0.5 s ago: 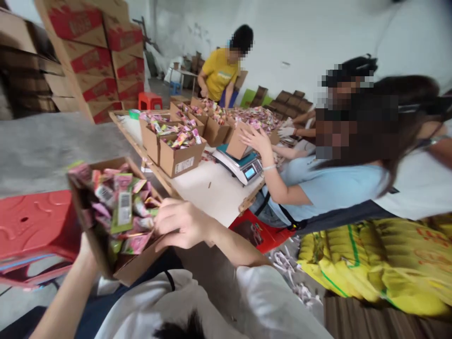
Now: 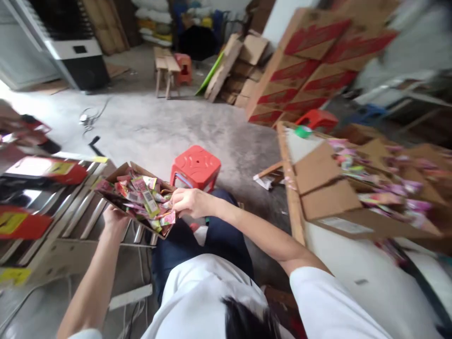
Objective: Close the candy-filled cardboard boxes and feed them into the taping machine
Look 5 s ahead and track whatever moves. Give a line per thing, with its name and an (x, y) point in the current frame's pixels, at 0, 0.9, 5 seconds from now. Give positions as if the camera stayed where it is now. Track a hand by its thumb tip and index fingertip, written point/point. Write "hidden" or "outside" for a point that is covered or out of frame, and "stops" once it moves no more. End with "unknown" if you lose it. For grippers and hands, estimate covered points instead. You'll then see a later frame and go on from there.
cardboard box of candy: (138, 200) (126, 209) hidden
left hand: (120, 197)/(124, 195) (106, 212)/(106, 202) unknown
right hand: (175, 214)/(177, 216) (134, 216)/(131, 216) unknown

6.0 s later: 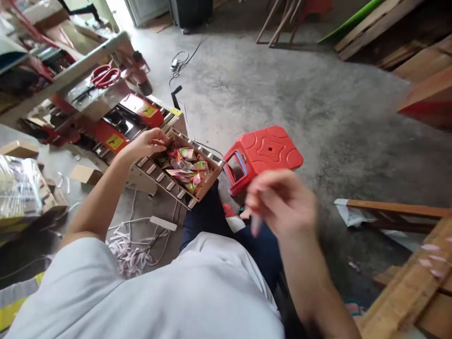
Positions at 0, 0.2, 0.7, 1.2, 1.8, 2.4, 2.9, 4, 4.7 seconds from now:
left hand: (169, 151)/(167, 144) (165, 147)/(165, 142) (164, 178)/(175, 156) (181, 167)/(177, 159) (182, 172)/(183, 152) (182, 167)/(180, 154) (175, 147)/(173, 140) (177, 149)/(179, 148) (208, 198)/(205, 165)

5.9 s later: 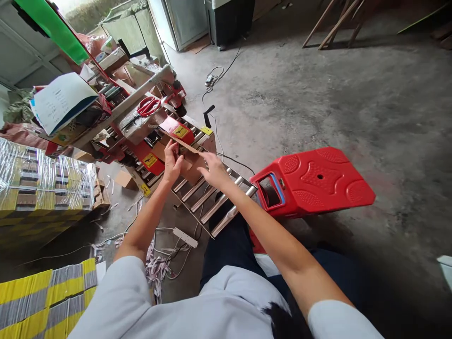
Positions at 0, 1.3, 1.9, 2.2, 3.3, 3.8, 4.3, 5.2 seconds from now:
cardboard box of candy: (182, 158) (173, 150) hidden hidden hidden hidden hidden hidden
cardboard box of candy: hidden hidden hidden hidden hidden (287, 231) (221, 187) (226, 192)
left hand: (187, 157)/(180, 145) (186, 164)/(184, 144) (356, 271)/(375, 257) outside unknown
right hand: (201, 170)/(198, 156) (228, 180)/(226, 171) outside unknown

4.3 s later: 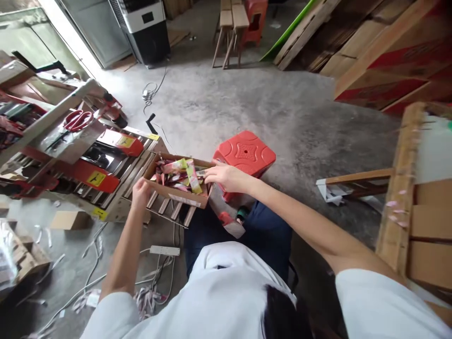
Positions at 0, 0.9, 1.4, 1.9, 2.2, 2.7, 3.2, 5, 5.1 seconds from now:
cardboard box of candy: (178, 180) (183, 183) (185, 183) (179, 184) (178, 180) (124, 161) hidden hidden hidden
cardboard box of candy: outside outside outside outside outside outside outside (171, 182) (165, 184)
left hand: (149, 176)/(149, 175) (164, 199)/(174, 182) (175, 185)/(176, 177) (177, 179)/(158, 158) (212, 200)/(200, 168) (138, 167)/(133, 151) (258, 202)/(262, 186) unknown
right hand: (216, 182)/(206, 186) (190, 178)/(182, 178) (185, 178)/(175, 169) (190, 200)/(189, 175) (192, 195)/(189, 180) (246, 195)/(245, 191) (410, 290)/(402, 277) (200, 192)/(203, 198) (196, 191)/(194, 197)

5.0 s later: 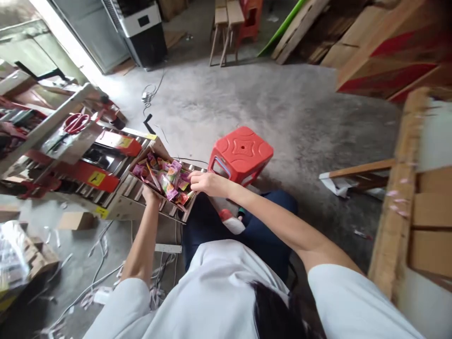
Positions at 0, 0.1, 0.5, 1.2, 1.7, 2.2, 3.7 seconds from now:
right hand: (193, 187)/(197, 193) (189, 187)/(187, 192) (153, 193)/(153, 176) (161, 182)/(158, 180) (173, 182)/(169, 172) (161, 190)/(164, 179) (278, 227)/(274, 214)

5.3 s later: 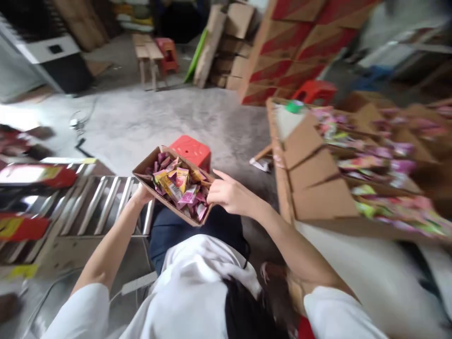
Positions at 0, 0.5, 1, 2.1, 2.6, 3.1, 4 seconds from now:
cardboard box of candy: (177, 185) (113, 189) (125, 191) (123, 190) (128, 194) (101, 191) hidden
left hand: (158, 176)/(165, 182) (80, 198)/(80, 197) (113, 207)/(110, 204) (137, 207)/(129, 185) (136, 212)/(127, 180) (133, 211)/(126, 178) (171, 188)/(167, 168)
right hand: (212, 197)/(208, 207) (135, 188)/(126, 190) (126, 209)/(128, 213) (123, 196)/(125, 183) (133, 203)/(130, 192) (122, 206)/(124, 175) (215, 203)/(211, 193)

